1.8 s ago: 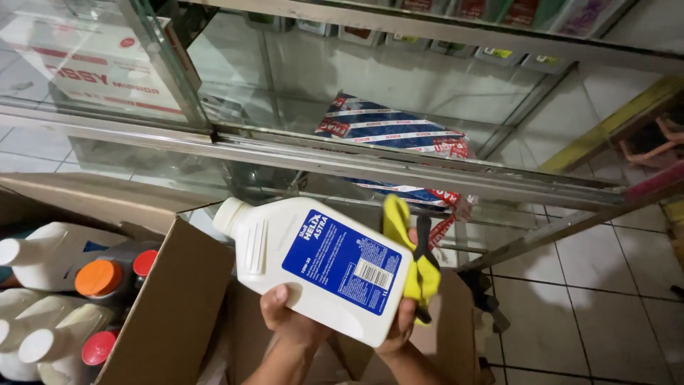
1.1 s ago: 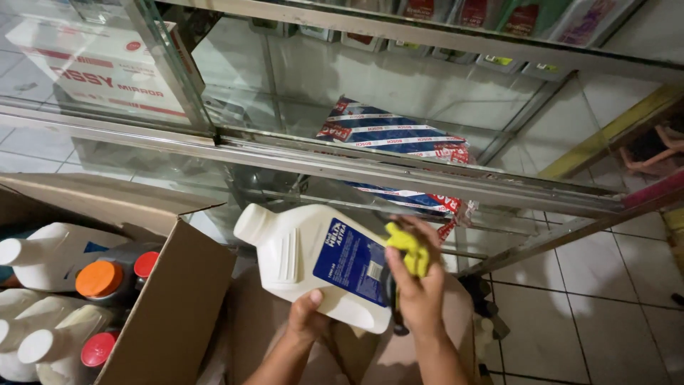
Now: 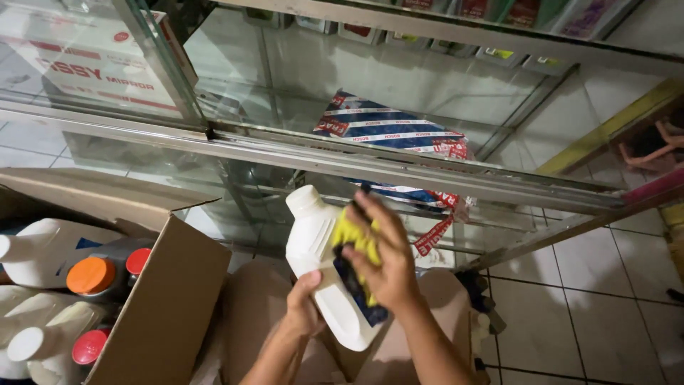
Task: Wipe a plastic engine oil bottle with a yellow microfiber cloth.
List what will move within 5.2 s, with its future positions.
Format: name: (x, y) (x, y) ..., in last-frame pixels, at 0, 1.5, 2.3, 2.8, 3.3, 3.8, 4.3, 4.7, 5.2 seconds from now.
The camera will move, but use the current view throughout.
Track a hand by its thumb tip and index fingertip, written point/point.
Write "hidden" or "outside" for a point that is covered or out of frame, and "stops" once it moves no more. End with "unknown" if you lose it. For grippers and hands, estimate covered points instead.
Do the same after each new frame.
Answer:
white Shell Helix oil bottle: (333, 269) (358, 227) (344, 244) (359, 266) (357, 278) (351, 271) (359, 276) (354, 254) (352, 196)
yellow and grey microfiber cloth: (357, 251) (407, 290) (399, 281) (392, 234) (378, 225) (378, 212) (412, 247) (404, 265) (402, 275)
left hand: (314, 275)/(330, 254) (351, 278)/(319, 219) (339, 283)/(341, 241) (365, 316)/(362, 249) (364, 321)/(357, 245) (354, 308)/(347, 240) (333, 325)/(350, 258) (337, 265)/(325, 229) (325, 205)/(333, 196)
right hand: (337, 252)/(340, 217) (358, 306)/(388, 231) (380, 287)/(398, 237) (370, 249)/(374, 206) (372, 243)/(346, 223) (355, 244)/(345, 214) (412, 210)/(382, 210) (414, 226)/(383, 210) (410, 258)/(401, 231)

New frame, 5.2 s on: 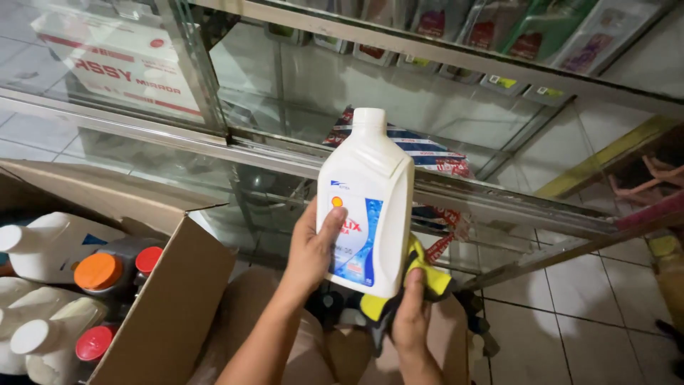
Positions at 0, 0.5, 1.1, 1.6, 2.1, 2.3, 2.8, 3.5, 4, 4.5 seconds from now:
white Shell Helix oil bottle: (364, 209) (372, 239) (368, 217) (367, 249) (348, 228) (355, 238) (350, 231) (368, 245) (336, 203) (384, 216)
yellow and grey microfiber cloth: (408, 289) (433, 236) (415, 296) (376, 304) (376, 275) (383, 267) (354, 274) (394, 279) (375, 282) (412, 288)
left hand: (339, 216)/(346, 208) (344, 237)/(356, 231) (355, 236)/(325, 197) (343, 275)/(359, 221) (331, 252)/(343, 197) (338, 256)/(357, 210) (327, 252)/(347, 217) (352, 280)/(358, 202) (351, 243)/(311, 170) (363, 259)/(330, 183)
right hand: (417, 273)/(408, 246) (427, 253)/(401, 227) (372, 290)/(413, 250) (349, 312)/(344, 285) (367, 282)/(378, 233) (383, 274)/(371, 225) (352, 290)/(363, 235) (382, 291)/(389, 240) (368, 289)/(384, 250) (398, 300)/(416, 260)

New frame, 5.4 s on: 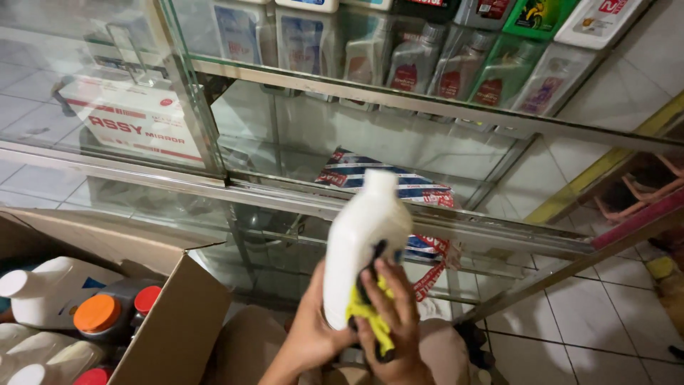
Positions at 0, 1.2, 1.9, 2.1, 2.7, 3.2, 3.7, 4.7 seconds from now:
white Shell Helix oil bottle: (363, 248) (357, 264) (354, 268) (339, 257) (351, 264) (374, 276) (359, 261) (361, 268)
yellow and grey microfiber cloth: (371, 305) (371, 276) (396, 244) (378, 260) (415, 272) (443, 263) (412, 285) (391, 262)
left hand: (358, 327)/(345, 256) (351, 335)/(340, 264) (354, 337)/(342, 267) (345, 333)/(328, 261) (332, 338)/(332, 261) (349, 349)/(354, 268) (343, 336)/(344, 263) (355, 349)/(349, 272)
right hand: (358, 314)/(366, 273) (346, 278)/(352, 258) (363, 245)/(371, 218) (360, 262)/(375, 226) (400, 272)/(393, 262) (427, 263)/(420, 255) (392, 285)/(415, 245) (371, 264)/(381, 228)

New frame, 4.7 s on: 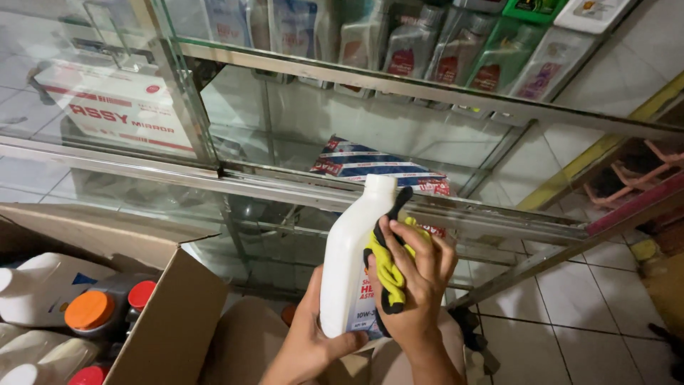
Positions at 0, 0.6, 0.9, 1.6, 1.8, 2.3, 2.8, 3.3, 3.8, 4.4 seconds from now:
white Shell Helix oil bottle: (360, 262) (357, 259) (360, 248) (323, 236) (328, 230) (316, 224) (344, 268) (352, 261) (340, 262) (327, 264)
yellow and grey microfiber cloth: (391, 257) (387, 256) (348, 291) (374, 295) (385, 301) (360, 310) (391, 234) (384, 304) (344, 301) (387, 270)
left hand: (355, 344)/(347, 266) (353, 335)/(347, 261) (351, 329)/(337, 262) (314, 312)/(310, 242) (312, 305)/(308, 232) (344, 278)/(317, 226) (317, 296)/(343, 281) (326, 303)/(350, 268) unknown
right hand: (370, 258)/(382, 222) (370, 251)/(381, 216) (318, 290)/(319, 270) (354, 280)/(359, 250) (359, 301)/(361, 251) (325, 310)/(360, 265) (364, 268)/(368, 209) (369, 329)/(381, 263) (337, 318)/(332, 274) (393, 271)/(375, 250)

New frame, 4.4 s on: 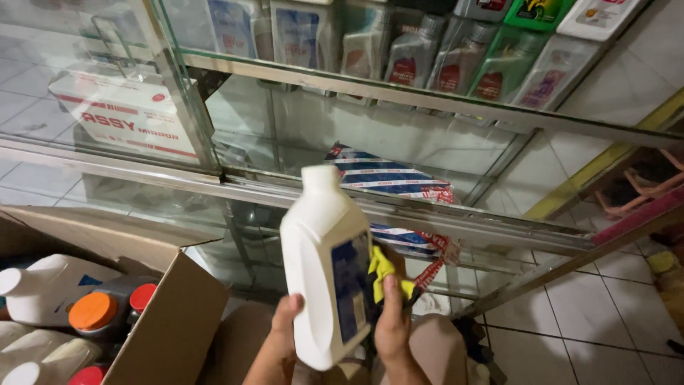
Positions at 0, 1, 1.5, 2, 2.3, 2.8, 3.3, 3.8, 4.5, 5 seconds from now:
white Shell Helix oil bottle: (328, 271) (306, 267) (305, 280) (314, 274) (332, 288) (346, 288) (333, 247) (370, 231) (352, 250) (370, 256)
yellow and grey microfiber cloth: (387, 278) (334, 337) (376, 306) (380, 324) (390, 301) (389, 287) (368, 335) (386, 327) (427, 263) (358, 294)
left hand: (301, 300)/(326, 278) (277, 293)/(306, 264) (284, 300)/(301, 263) (281, 309)/(303, 268) (308, 330)/(334, 282) (324, 324)/(351, 294) (341, 293)/(322, 245) (354, 312)/(334, 249) (350, 321)/(342, 277) (359, 334)/(354, 277)
right hand: (392, 279)/(375, 258) (324, 348)/(331, 311) (366, 316)/(359, 292) (360, 350)/(357, 313) (384, 294)/(379, 260) (383, 286)/(386, 254) (321, 358)/(364, 285) (408, 303)/(385, 277) (436, 284)/(434, 251) (357, 312)/(338, 284)

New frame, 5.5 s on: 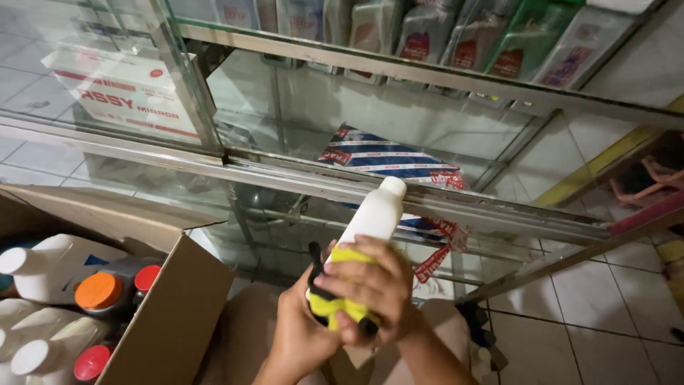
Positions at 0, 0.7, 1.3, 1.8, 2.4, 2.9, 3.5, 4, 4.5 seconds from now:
white Shell Helix oil bottle: (363, 244) (352, 234) (331, 261) (339, 236) (350, 229) (335, 276) (316, 260) (306, 274) (307, 240)
yellow and grey microfiber cloth: (342, 289) (331, 299) (395, 204) (412, 243) (387, 296) (366, 269) (321, 304) (372, 244) (320, 322)
left hand: (349, 316)/(335, 252) (337, 322)/(329, 279) (325, 331)/(322, 272) (307, 318)/(318, 263) (352, 296)/(284, 212) (284, 338)/(311, 293) (270, 353)/(294, 310) (276, 329)/(298, 282) (280, 284)/(308, 251)
right hand: (342, 306)/(322, 276) (276, 343)/(277, 300) (376, 226)/(369, 191) (400, 248)/(398, 229) (346, 289)/(361, 251) (348, 297)/(346, 238) (293, 347)/(299, 290) (359, 262)/(353, 249) (300, 350)/(300, 300)

